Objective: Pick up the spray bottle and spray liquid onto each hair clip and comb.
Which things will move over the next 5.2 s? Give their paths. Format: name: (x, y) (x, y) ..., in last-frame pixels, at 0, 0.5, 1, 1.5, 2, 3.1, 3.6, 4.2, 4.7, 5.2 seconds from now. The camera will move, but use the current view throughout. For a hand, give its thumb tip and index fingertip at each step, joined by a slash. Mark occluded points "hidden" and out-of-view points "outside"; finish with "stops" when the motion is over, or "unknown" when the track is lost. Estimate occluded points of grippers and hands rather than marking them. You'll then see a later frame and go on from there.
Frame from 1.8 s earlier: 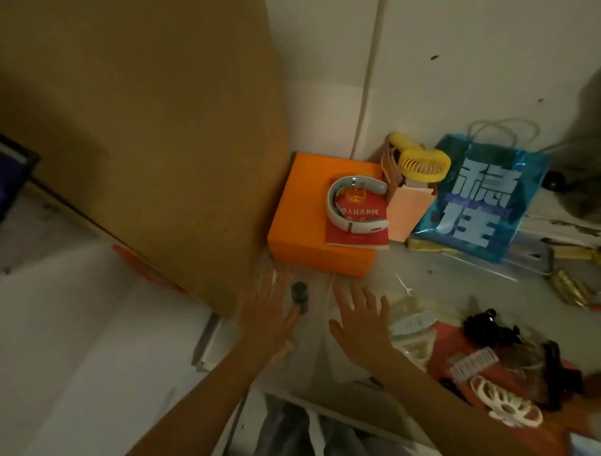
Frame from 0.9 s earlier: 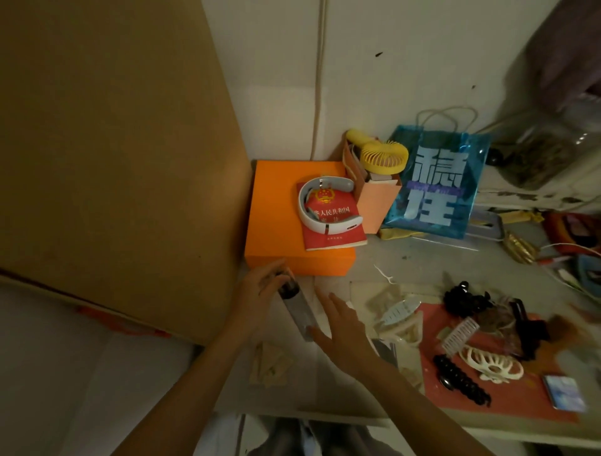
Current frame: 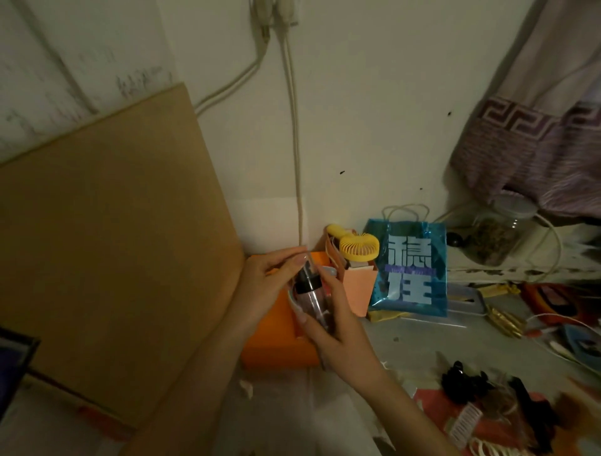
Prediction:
clear spray bottle with black pump: (316, 307) (332, 288) (341, 287) (340, 293) (342, 293) (339, 330) (327, 364) (320, 397) (331, 415) (338, 418)
clear plastic bottle cap: (305, 265) (321, 228) (330, 225) (329, 232) (327, 231) (298, 282) (278, 348) (272, 410) (272, 425) hidden
left hand: (303, 256)/(310, 244) (320, 221)/(327, 207) (333, 216)/(341, 203) (332, 223)/(341, 209) (329, 222)/(338, 205) (304, 279)/(303, 261) (292, 352)/(286, 333) (289, 420)/(281, 391) (284, 436)/(280, 410) (289, 432)/(274, 398)
right hand: (299, 311)/(315, 263) (318, 274)/(333, 227) (330, 272)/(344, 221) (331, 273)/(346, 224) (332, 273)/(340, 230) (332, 318)/(335, 277) (318, 363)/(323, 330) (312, 398)/(319, 372) (325, 418)/(332, 393) (328, 419)/(338, 394)

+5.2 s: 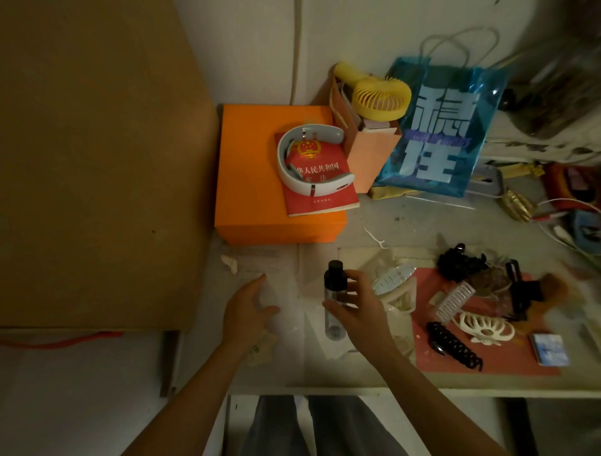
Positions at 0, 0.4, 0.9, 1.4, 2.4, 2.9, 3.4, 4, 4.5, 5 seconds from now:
clear spray bottle with black pump: (335, 300) (368, 308) (418, 320) (462, 301) (464, 299) (500, 261) outside hidden hidden hidden
pale blue translucent claw clip: (393, 279) (393, 279) (393, 279) (393, 279) (390, 276) (452, 194) outside hidden hidden hidden
left hand: (279, 307)/(262, 275) (309, 302)/(291, 268) (365, 300)/(351, 266) (402, 290)/(378, 263) (395, 281)/(380, 263) (445, 209)/(441, 198) outside unknown
right hand: (324, 301)/(337, 277) (353, 304)/(372, 279) (405, 312)/(424, 289) (445, 297)/(461, 272) (451, 295)/(462, 269) (490, 253)/(503, 220) outside unknown

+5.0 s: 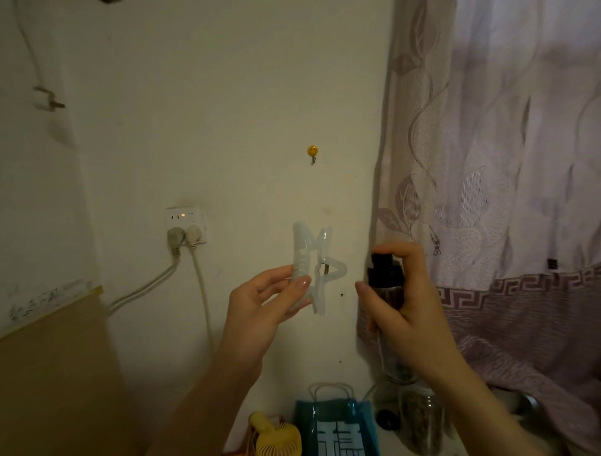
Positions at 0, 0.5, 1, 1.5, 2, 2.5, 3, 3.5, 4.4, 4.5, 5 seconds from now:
clear spray bottle with black pump: (391, 315) (397, 345) (406, 346) (407, 333) (396, 330) (402, 330) (405, 340) (400, 350) (398, 342) (398, 343) (397, 366)
pale blue translucent claw clip: (314, 267) (314, 269) (318, 276) (327, 302) (330, 315) (349, 323) (356, 339) (352, 345) (324, 309) (323, 309) (321, 315)
left hand: (306, 284)/(304, 266) (307, 287)/(304, 269) (309, 295)/(304, 272) (330, 327)/(316, 286) (340, 339)/(322, 294) (339, 321)/(329, 265) (335, 317)/(350, 299) (331, 323)/(328, 310) (301, 292)/(293, 275) (300, 292)/(293, 274) (297, 298)/(289, 282)
right hand: (360, 284)/(373, 251) (363, 315)/(380, 279) (371, 316)/(400, 269) (369, 316)/(409, 240) (364, 304)/(389, 248) (374, 311)/(383, 252) (378, 324)/(373, 269) (374, 330)/(370, 279) (364, 316)/(380, 281) (365, 317)/(383, 283) (361, 337)/(380, 298)

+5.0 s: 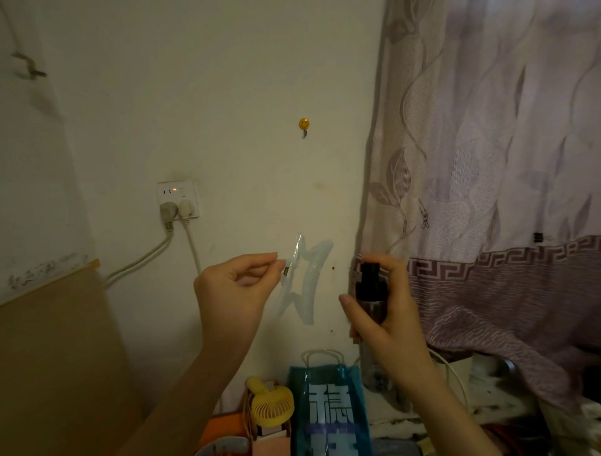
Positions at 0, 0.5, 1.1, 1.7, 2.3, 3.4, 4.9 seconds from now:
clear spray bottle with black pump: (373, 322) (371, 344) (359, 350) (336, 407) outside outside outside
pale blue translucent claw clip: (304, 278) (302, 283) (307, 293) (295, 360) outside outside outside
left hand: (282, 263)/(274, 248) (279, 267)/(270, 252) (281, 282)/(274, 265) (277, 359)/(273, 348) outside outside outside
right hand: (342, 298)/(359, 261) (342, 312)/(358, 290) (318, 344)/(360, 262) (301, 399)/(325, 329) outside outside outside

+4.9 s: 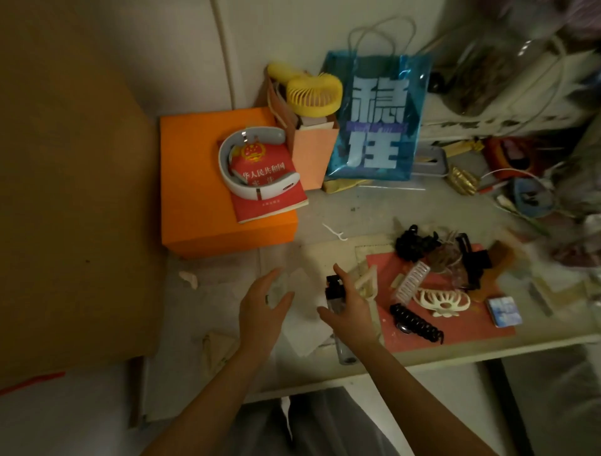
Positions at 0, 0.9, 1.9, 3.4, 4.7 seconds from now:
clear spray bottle with black pump: (340, 320) (426, 298) (446, 247) outside hidden
beige triangular claw clip: (366, 283) (361, 290) (388, 235) outside hidden
left hand: (292, 292)/(281, 268) (375, 296)/(350, 272) (415, 247)/(387, 211) outside unknown
right hand: (317, 308)/(334, 264) (405, 291)/(408, 251) (417, 229)/(427, 190) outside unknown

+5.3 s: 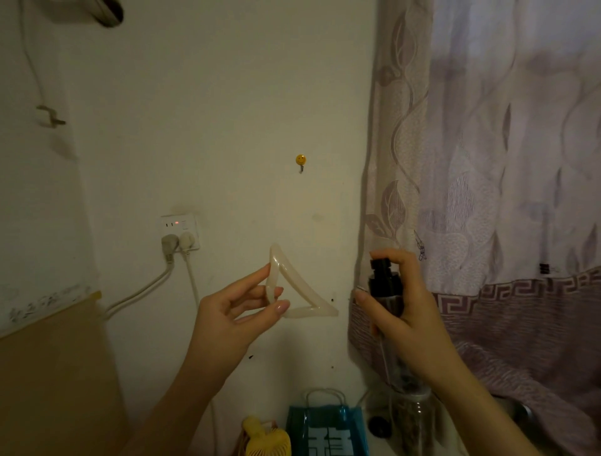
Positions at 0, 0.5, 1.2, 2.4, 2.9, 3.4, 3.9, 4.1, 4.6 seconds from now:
clear spray bottle with black pump: (392, 322) (388, 336) (370, 347) (378, 337) (383, 329) (364, 297) (368, 303) (371, 305) (363, 338)
beige triangular claw clip: (295, 289) (295, 288) (312, 289) (328, 329) (314, 318) (280, 258) (286, 263) (284, 262) (289, 274)
left hand: (285, 309)/(275, 264) (285, 308)/(275, 264) (312, 312)/(292, 270) (317, 335)/(321, 307) (310, 323)/(313, 295) (278, 265)/(264, 240) (283, 272)/(269, 245) (281, 272)/(268, 245) (286, 285)/(272, 256)
right hand: (356, 293)/(369, 258) (354, 301)/(369, 282) (348, 310)/(372, 263) (343, 312)/(361, 264) (354, 300)/(382, 246) (328, 267)/(345, 231) (338, 265)/(352, 242) (343, 266)/(360, 245) (332, 308)/(347, 287)

